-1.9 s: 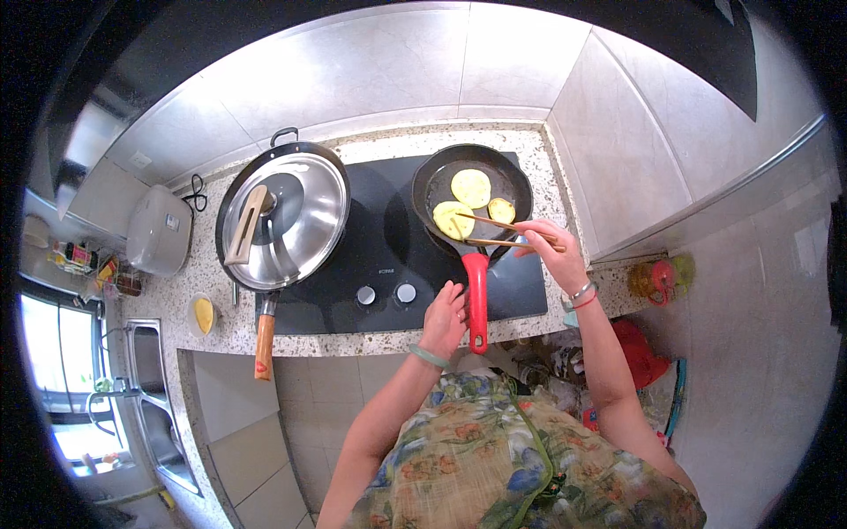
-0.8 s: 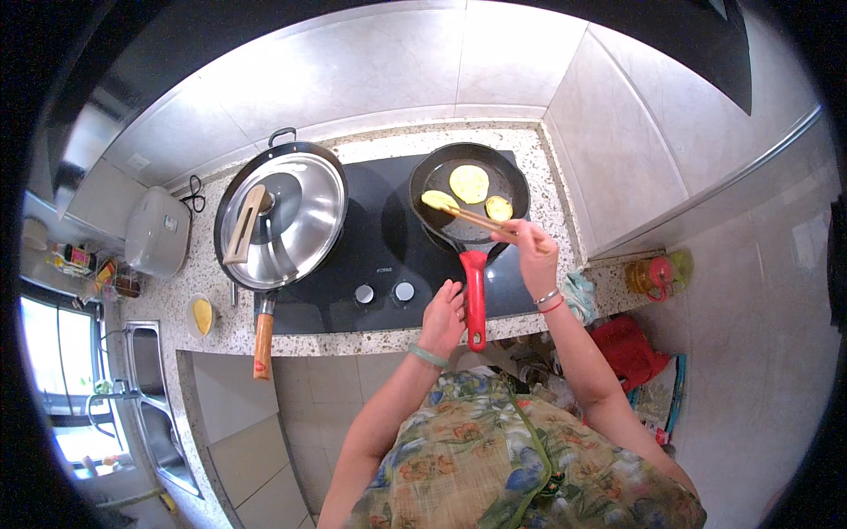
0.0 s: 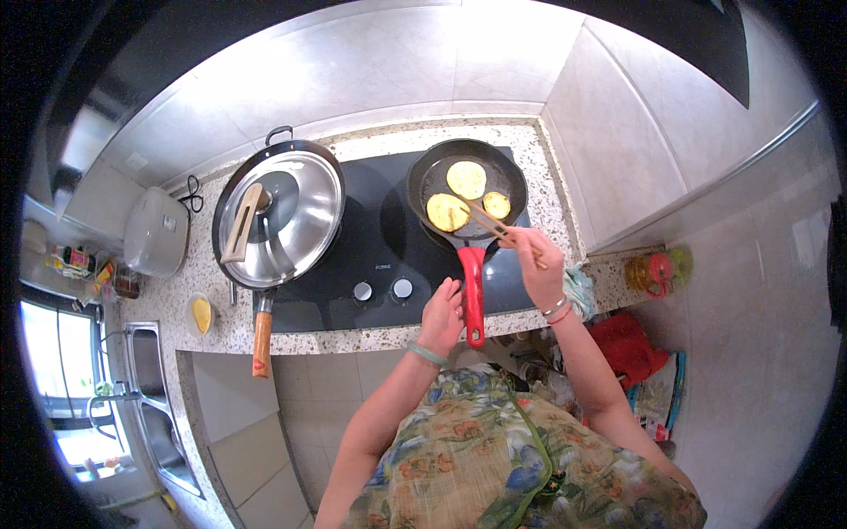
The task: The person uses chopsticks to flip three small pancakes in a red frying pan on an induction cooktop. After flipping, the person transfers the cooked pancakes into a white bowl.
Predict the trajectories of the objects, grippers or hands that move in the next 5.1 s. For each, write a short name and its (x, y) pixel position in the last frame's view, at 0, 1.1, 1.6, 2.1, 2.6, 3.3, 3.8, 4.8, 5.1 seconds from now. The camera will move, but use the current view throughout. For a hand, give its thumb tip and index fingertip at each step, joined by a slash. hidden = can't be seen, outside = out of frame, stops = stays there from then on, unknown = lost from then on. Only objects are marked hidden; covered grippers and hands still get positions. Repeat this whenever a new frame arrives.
wooden chopsticks: (503, 233) (508, 220) (504, 213) (500, 205) (521, 190) (527, 202) (513, 215) (503, 225) (508, 223)
left hand: (447, 278)/(462, 281) (448, 278)/(461, 281) (447, 276)/(461, 279) (445, 275)/(458, 278) (446, 275)/(458, 278) (449, 277)/(466, 278) (451, 278)/(470, 279) (447, 252)/(457, 244) (444, 236)/(465, 228)
right hand: (521, 236)/(512, 232) (519, 225)/(513, 220) (517, 215)/(511, 211) (506, 206)/(502, 204) (562, 195)/(542, 196) (545, 198)/(535, 199) (526, 214)/(520, 213) (504, 245)/(503, 235) (525, 241)/(516, 225)

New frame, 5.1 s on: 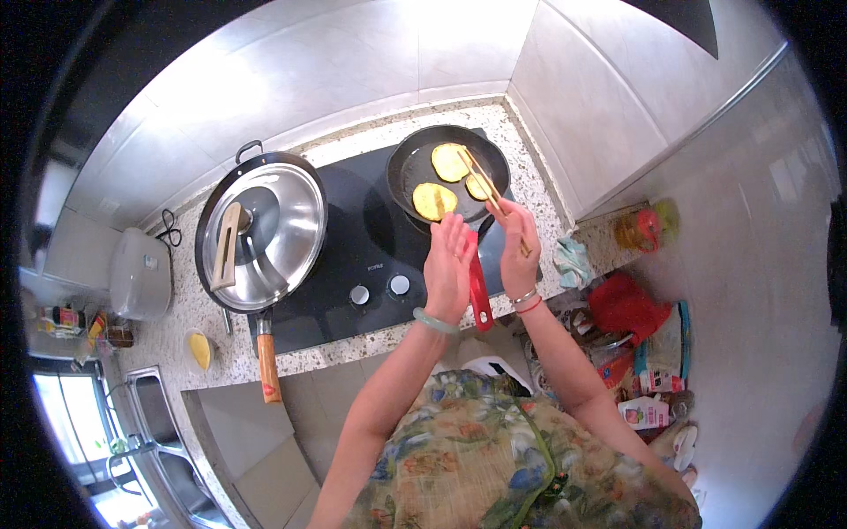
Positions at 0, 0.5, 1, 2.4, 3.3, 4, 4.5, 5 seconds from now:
wooden chopsticks: (494, 200) (489, 204) (481, 227) (378, 286) (376, 291) (379, 286) (378, 283) (375, 279)
left hand: (431, 224)/(450, 213) (452, 216)/(467, 205) (469, 219)/(489, 216) (384, 292)/(387, 278) (381, 300)/(383, 285) (384, 297)/(387, 282) stops
right hand: (514, 215)/(501, 201) (518, 221)/(503, 205) (493, 252)/(493, 238) (415, 287)/(415, 273) (414, 289)/(401, 265) (412, 284)/(408, 265) (408, 283)/(414, 266) (408, 289)/(408, 263)

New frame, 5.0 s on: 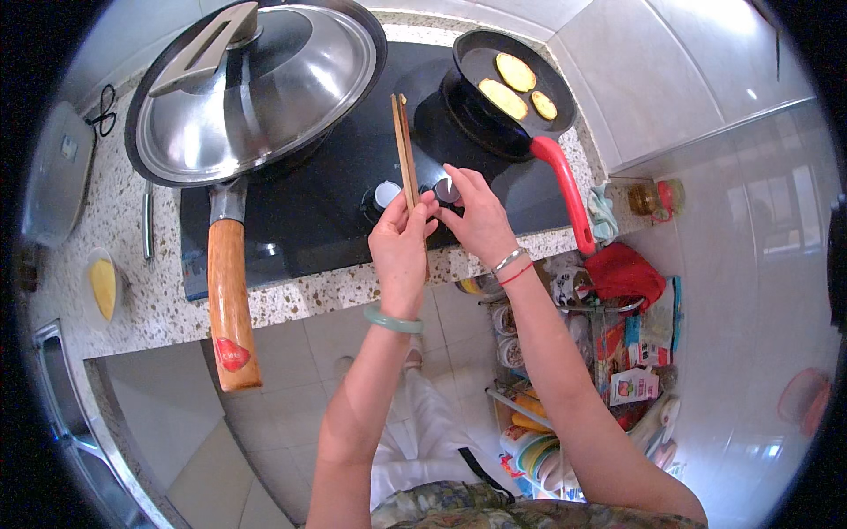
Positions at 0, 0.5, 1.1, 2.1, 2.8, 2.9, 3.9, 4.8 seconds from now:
wooden chopsticks: (409, 183) (413, 178) (415, 174) (419, 174) (531, 171) (535, 169) (626, 152) (208, 29)
left hand: (421, 201)/(418, 185) (424, 196)/(423, 183) (428, 194)/(424, 180) (431, 189)/(427, 175) (549, 182)/(538, 160) (551, 184)/(541, 163) (606, 141)/(605, 140) (79, 367)/(73, 232)
right hand: (443, 209)/(450, 172) (443, 206)/(449, 180) (439, 202)/(455, 186) (469, 194)/(467, 183) (577, 216)/(566, 192) (575, 220)/(569, 193) (649, 182)/(625, 151) (391, 67)/(256, 26)

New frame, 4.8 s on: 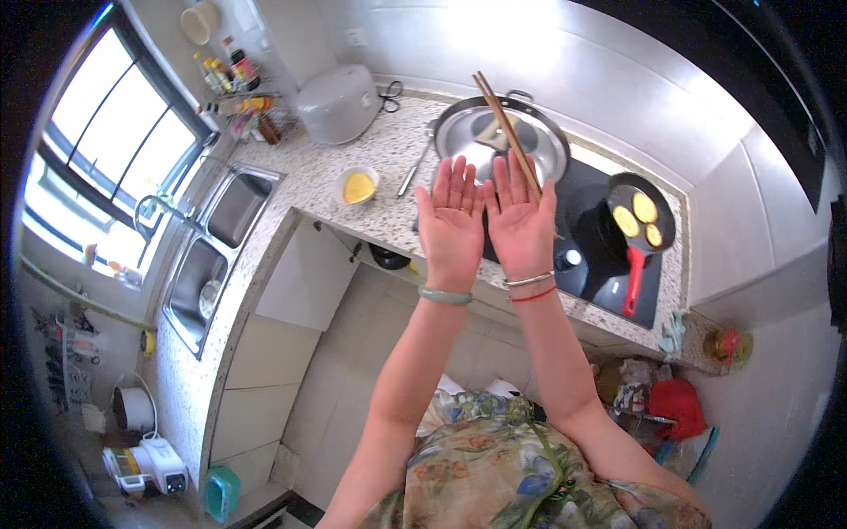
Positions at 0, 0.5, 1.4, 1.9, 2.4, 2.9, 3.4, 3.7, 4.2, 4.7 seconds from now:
wooden chopsticks: (516, 148) (396, 172) (401, 175) (393, 154) (518, 157) (658, 261) (672, 249) (677, 251) (666, 246) (670, 238)
white bowl: (357, 186) (357, 186) (367, 195) (352, 174) (454, 173) (614, 262) (632, 239) (626, 225) (618, 221) (618, 219)
left hand: (416, 188)/(449, 161) (312, 199)/(332, 183) (337, 195)/(352, 191) (317, 175)/(333, 168) (406, 166)/(428, 155) (583, 242)/(585, 232) (607, 221)/(612, 224) (602, 211)/(606, 213) stops
right hand: (553, 181)/(527, 155) (418, 185)/(401, 174) (417, 189)/(404, 182) (411, 162)/(397, 154) (547, 182)/(524, 160) (672, 289)/(661, 264) (689, 268)/(677, 253) (692, 259)/(680, 251) (670, 250)/(667, 245) (672, 239)/(669, 238)

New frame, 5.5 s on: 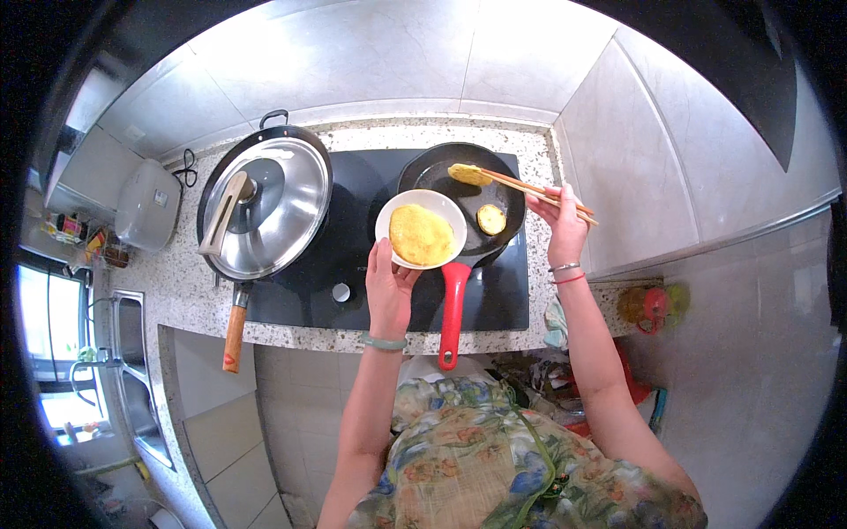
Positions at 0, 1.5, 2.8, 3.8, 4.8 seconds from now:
wooden chopsticks: (536, 192) (531, 246) (502, 230) (543, 200) (540, 235)
yellow pancake: hidden hidden (437, 209) (456, 180) (442, 228)
yellow pancake: (470, 175) (424, 218) (393, 246) (423, 233) (440, 250)
white bowl: (421, 229) (424, 217) (393, 246) (422, 234) (439, 236)
left hand: (380, 242)/(393, 231) (381, 230)/(401, 216) (354, 261)/(365, 247) (383, 244)/(394, 236) (394, 247)/(409, 234)
right hand: (568, 187)/(547, 189) (582, 239)/(556, 248) (530, 219)/(513, 226) (590, 192)/(565, 199) (575, 225)/(554, 228)

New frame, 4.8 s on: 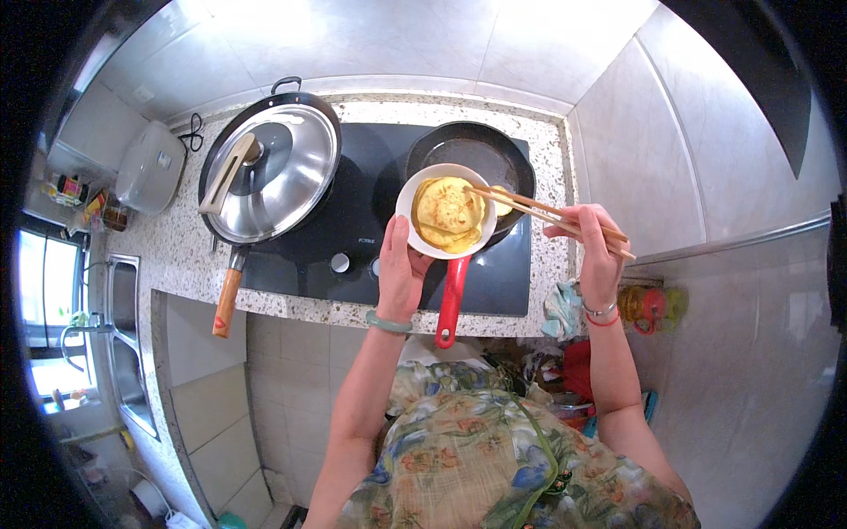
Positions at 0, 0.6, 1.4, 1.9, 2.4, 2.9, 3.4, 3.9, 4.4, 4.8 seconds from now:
wooden chopsticks: (551, 217) (545, 228) (529, 235) (561, 219) (579, 213) (528, 241) (523, 236) (489, 215) (481, 213) (491, 213)
yellow pancake: (449, 205) (442, 200) (438, 202) (439, 203) (442, 203) (453, 193) (446, 196) (422, 198) (414, 200) (420, 197)
small yellow pancake: (500, 200) (500, 200) (498, 198) (496, 192) (502, 168) (431, 213) (422, 221) (401, 222) stops
white bowl: (446, 212) (435, 209) (432, 210) (435, 210) (436, 208) (444, 205) (438, 208) (413, 208) stops
left hand: (399, 218)/(416, 207) (391, 220)/(406, 206) (389, 220)/(402, 208) (391, 219)/(404, 210) (393, 218)/(405, 209) (399, 215)/(410, 204) (388, 217)/(405, 206) (367, 222)/(387, 208) (357, 224)/(377, 211) (362, 218)/(383, 204)
right hand: (586, 210)/(565, 212) (557, 226)/(549, 222) (536, 234)/(529, 231) (593, 216)/(571, 217) (621, 221)/(596, 217) (581, 237)/(558, 238) (574, 229)/(547, 235) (493, 243)/(490, 231) (493, 247)/(480, 229) (500, 244)/(490, 225)

